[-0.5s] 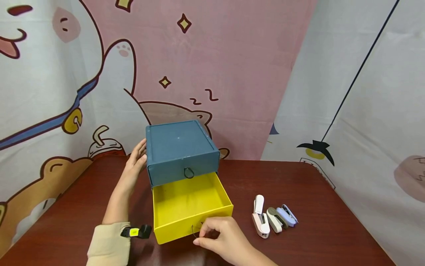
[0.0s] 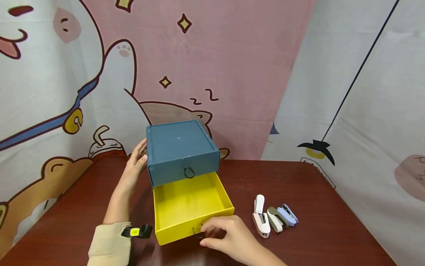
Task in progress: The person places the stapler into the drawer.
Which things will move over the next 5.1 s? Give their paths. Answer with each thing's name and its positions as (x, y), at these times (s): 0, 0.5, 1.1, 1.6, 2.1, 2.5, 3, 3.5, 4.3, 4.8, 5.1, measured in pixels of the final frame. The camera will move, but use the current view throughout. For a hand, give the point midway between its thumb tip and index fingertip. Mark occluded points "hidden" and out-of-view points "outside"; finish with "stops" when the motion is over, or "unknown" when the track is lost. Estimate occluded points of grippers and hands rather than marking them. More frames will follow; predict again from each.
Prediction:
white stapler: (260, 204) (260, 204) (260, 204) (260, 204) (260, 204) (258, 205) (255, 202) (252, 191) (228, 188) (207, 196) (204, 200)
right hand: (206, 239) (232, 215) (259, 192) (263, 196) (263, 199) (261, 202) (259, 198) (258, 186) (235, 183) (212, 193) (208, 197)

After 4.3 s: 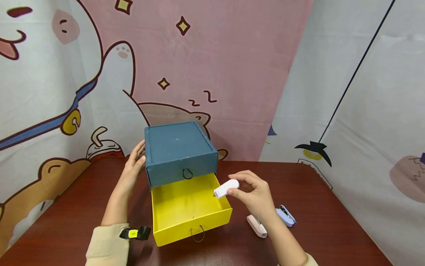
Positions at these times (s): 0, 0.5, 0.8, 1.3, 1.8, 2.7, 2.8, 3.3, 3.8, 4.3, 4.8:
white stapler: (226, 188) (206, 196) (203, 201) (204, 206) stops
right hand: (233, 184) (210, 193) (206, 197) (205, 204) (210, 197) (250, 207) (251, 209) (258, 221) (258, 226) (258, 228) (256, 219)

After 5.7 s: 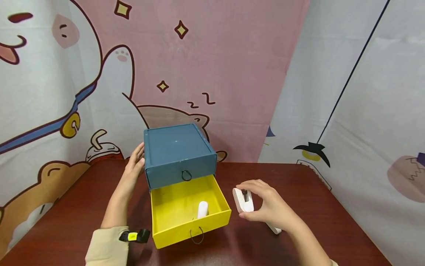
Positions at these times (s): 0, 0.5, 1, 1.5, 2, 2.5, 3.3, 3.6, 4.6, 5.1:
pale pink stapler: (243, 201) (224, 198) (203, 196) (194, 199) (188, 205) (190, 214) stops
right hand: (243, 202) (223, 198) (201, 198) (192, 202) (189, 205) (192, 205) (221, 201) (233, 203) (263, 213) (268, 218)

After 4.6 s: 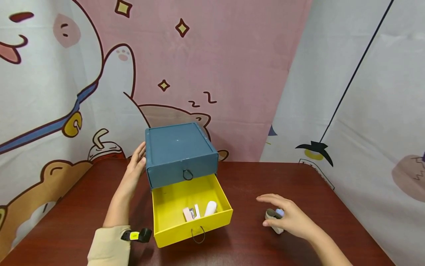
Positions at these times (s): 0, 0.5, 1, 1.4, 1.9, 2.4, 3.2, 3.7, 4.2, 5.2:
olive green and white stapler: (274, 220) (274, 220) (275, 221) (275, 222) (272, 218) (264, 210) (239, 201) (221, 195) (206, 191) (205, 196)
right hand: (265, 213) (270, 218) (273, 222) (273, 222) (271, 218) (263, 209) (238, 201) (220, 194) (204, 192) (202, 195)

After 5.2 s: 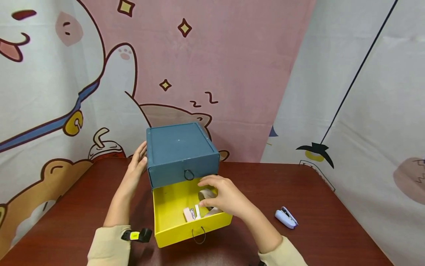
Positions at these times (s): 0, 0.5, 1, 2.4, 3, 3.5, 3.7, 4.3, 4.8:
yellow drawer with loop handle: (191, 213) (191, 213) (191, 213) (187, 202) (182, 193) stops
yellow drawer with loop handle: hidden hidden hidden hidden (182, 209) (182, 209) (183, 208) (187, 217) (189, 226)
right hand: (203, 195) (208, 197) (204, 227) (197, 216) (192, 199) (193, 214) (192, 220) (198, 236) (203, 256)

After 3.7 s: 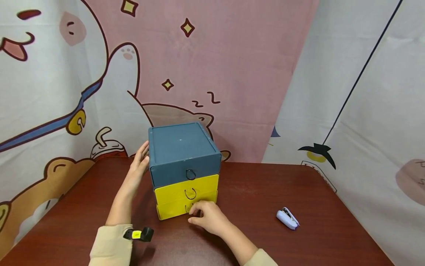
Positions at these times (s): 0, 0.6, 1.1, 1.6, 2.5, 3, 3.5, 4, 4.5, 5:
yellow drawer with loop handle: (185, 208) (189, 216) (191, 225) stops
light blue stapler: (288, 218) (288, 218) (288, 218) (288, 218) (288, 218) (288, 219) (274, 212) (246, 207) (212, 207) (202, 214)
right hand: (194, 219) (200, 235) (204, 255) (239, 225) (287, 213) (289, 218) (275, 213) (247, 208) (213, 209) (202, 217)

